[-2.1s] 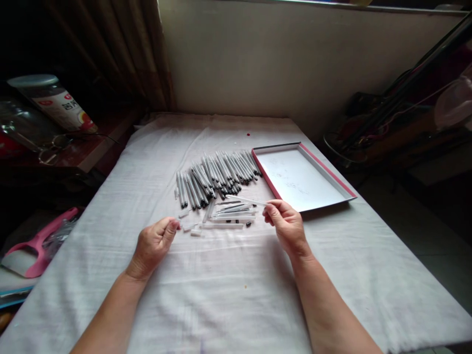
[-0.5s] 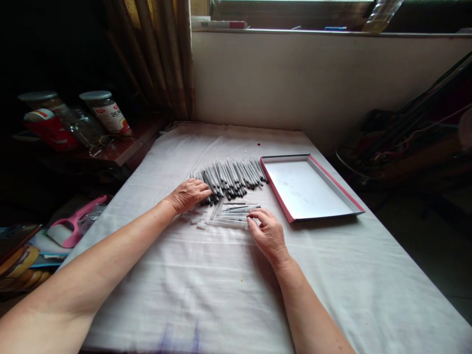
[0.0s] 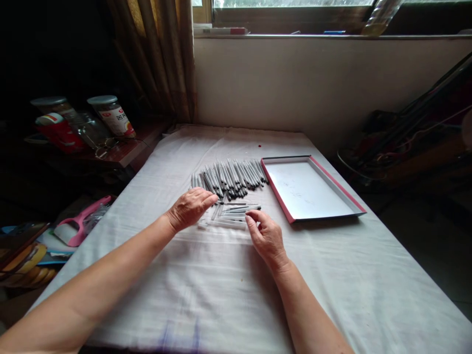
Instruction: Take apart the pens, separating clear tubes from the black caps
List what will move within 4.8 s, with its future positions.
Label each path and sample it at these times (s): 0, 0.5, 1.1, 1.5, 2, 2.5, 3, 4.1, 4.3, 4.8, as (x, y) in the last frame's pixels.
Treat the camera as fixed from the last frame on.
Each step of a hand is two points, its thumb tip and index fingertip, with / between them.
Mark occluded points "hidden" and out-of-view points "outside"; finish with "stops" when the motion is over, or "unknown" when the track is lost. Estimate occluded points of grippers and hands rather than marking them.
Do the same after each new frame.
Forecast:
clear pen: (213, 202) (225, 224) (225, 219) (224, 218) (223, 217) (224, 218) (226, 220) (230, 217) (231, 216) (227, 220)
left hand: (210, 202)/(217, 201) (217, 226)/(224, 223) (207, 222)/(209, 220) (206, 220)/(206, 217) (206, 220)/(206, 213) (205, 220)/(205, 216) (207, 222)/(209, 222) (206, 219)/(202, 232) (206, 220)/(202, 233) (208, 222)/(207, 232)
right hand: (248, 218)/(243, 217) (234, 225)/(232, 234) (248, 216)/(246, 215) (248, 215)/(247, 217) (249, 214)/(248, 217) (249, 215)/(247, 218) (248, 216)/(247, 215) (260, 214)/(257, 210) (261, 215)/(257, 209) (248, 217)/(245, 217)

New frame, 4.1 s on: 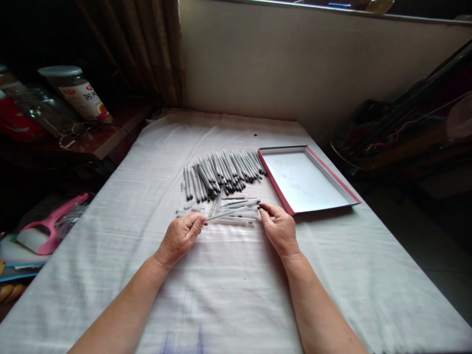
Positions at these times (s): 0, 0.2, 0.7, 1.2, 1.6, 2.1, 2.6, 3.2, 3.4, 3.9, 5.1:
clear pen: (229, 213) (230, 212) (227, 217) (192, 209) (206, 211) (227, 221) (249, 204) (232, 213) (232, 213) hidden hidden
clear pen: hidden hidden hidden hidden hidden hidden hidden (186, 184) (186, 184) (186, 184) (224, 220)
left hand: (204, 218)/(200, 232) (204, 219)/(200, 232) (206, 221)/(205, 231) (181, 208)/(179, 210) (194, 215)/(192, 213) (209, 224)/(209, 219) (187, 208)/(183, 225) (191, 205)/(192, 202) (179, 195)/(186, 193) (184, 189)/(189, 188) (212, 224)/(210, 219)
right hand: (261, 209)/(256, 204) (262, 210)/(257, 203) (250, 214)/(246, 213) (267, 200)/(265, 204) (262, 204)/(259, 207) (246, 213)/(246, 233) (261, 207)/(260, 215) (251, 213)/(248, 212) (251, 213)/(248, 210) (253, 211)/(249, 212) (239, 219)/(235, 218)

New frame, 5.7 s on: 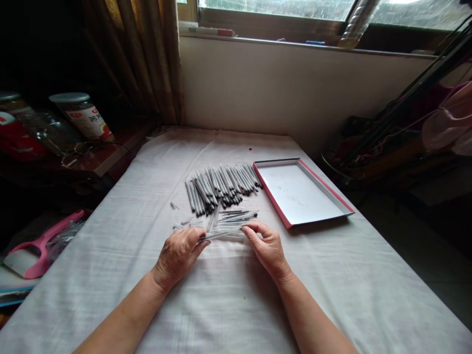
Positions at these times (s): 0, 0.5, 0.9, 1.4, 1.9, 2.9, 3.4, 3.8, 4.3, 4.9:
clear pen: (221, 234) (220, 234) (219, 232) (220, 231) (220, 231) (223, 232) (224, 226) (223, 228) (207, 227) (209, 229)
left hand: (208, 241)/(205, 236) (206, 243)/(203, 234) (203, 241)/(202, 231) (202, 239)/(202, 231) (201, 238)/(201, 231) (202, 238)/(204, 240) (200, 233)/(206, 233) (200, 235)/(206, 237) (192, 230)/(195, 228) (193, 231)/(195, 227)
right hand: (243, 228)/(241, 230) (245, 227)/(242, 227) (245, 227)/(242, 227) (247, 226)/(244, 226) (247, 226)/(244, 226) (247, 227)/(244, 226) (254, 222)/(249, 219) (251, 224)/(245, 219) (262, 216)/(261, 217) (260, 218)/(259, 217)

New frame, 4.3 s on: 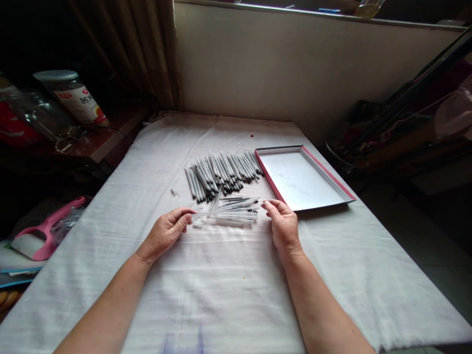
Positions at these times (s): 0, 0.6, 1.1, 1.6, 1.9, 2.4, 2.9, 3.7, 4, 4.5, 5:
pile of clear pens with black caps: (221, 174) (221, 174) (221, 174) (221, 174) (221, 174) (221, 174) (221, 174) (221, 174) (219, 174) (215, 170) (213, 166)
clear pen: (207, 212) (209, 214) (225, 222) (226, 224) (239, 202) (234, 204) hidden hidden hidden hidden hidden
left hand: (192, 215)/(195, 214) (193, 217)/(196, 213) (206, 227)/(210, 218) (202, 225)/(208, 223) (186, 207)/(188, 203) (185, 209)/(188, 203) (179, 206)/(184, 203) (182, 205)/(186, 198) (198, 199)/(195, 185) (211, 190)/(205, 177) (212, 186)/(210, 174)
right hand: (263, 202)/(261, 203) (260, 204)/(259, 204) (242, 213)/(245, 234) (245, 216)/(249, 228) (257, 206)/(256, 208) (251, 207)/(249, 204) (224, 186)/(226, 185) (228, 170)/(234, 166) (236, 168)/(247, 163) (223, 174)/(226, 161) (224, 167)/(217, 156)

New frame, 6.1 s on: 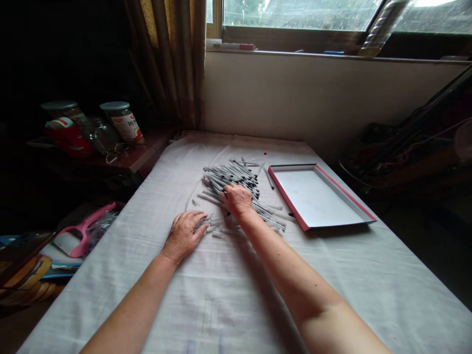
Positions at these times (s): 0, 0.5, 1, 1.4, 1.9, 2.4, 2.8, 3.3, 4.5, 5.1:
clear pen: (217, 187) (227, 219) (229, 224) (229, 223) (229, 223) (229, 224) (230, 222) (230, 223) (219, 218) (222, 222)
left hand: (206, 224)/(207, 216) (210, 224)/(208, 208) (215, 229)/(215, 227) (215, 230)/(214, 226) (215, 229)/(214, 223) (215, 228)/(214, 225) (214, 229)/(213, 225) (214, 229)/(214, 227) (205, 221)/(203, 219) (207, 223)/(206, 220)
right hand: (222, 193)/(225, 193) (249, 219)/(246, 231) (250, 220)/(243, 225) (250, 220)/(247, 220) (251, 221)/(248, 219) (252, 221)/(249, 220) (252, 222)/(249, 220) (253, 221)/(250, 219) (263, 215)/(259, 218) (260, 216)/(256, 220)

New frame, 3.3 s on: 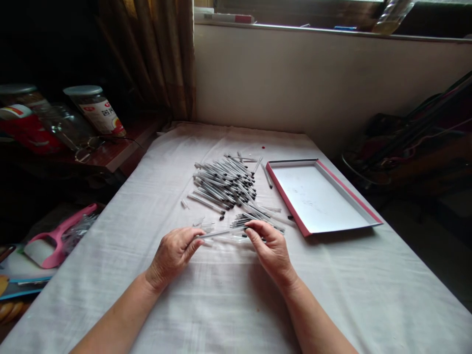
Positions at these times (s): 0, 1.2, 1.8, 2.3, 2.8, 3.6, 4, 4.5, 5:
pile of clear pens with black caps: (224, 183) (224, 183) (224, 183) (224, 183) (224, 183) (224, 183) (224, 180) (216, 180) (214, 182)
clear pen: (222, 232) (209, 225) (213, 230) (226, 234) (236, 232) hidden hidden hidden hidden
left hand: (203, 240)/(203, 236) (192, 230)/(191, 226) (195, 233)/(195, 229) (207, 240)/(205, 238) (181, 217)/(182, 223) (209, 212)/(208, 199) (215, 209)/(214, 192) (219, 204)/(223, 195) (199, 200)/(203, 198)
right hand: (248, 230)/(245, 226) (259, 221)/(255, 224) (255, 224)/(251, 227) (245, 227)/(243, 239) (258, 220)/(252, 220) (252, 166)/(262, 169) (233, 158)/(242, 158) (214, 173)/(211, 170) (221, 173)/(218, 165)

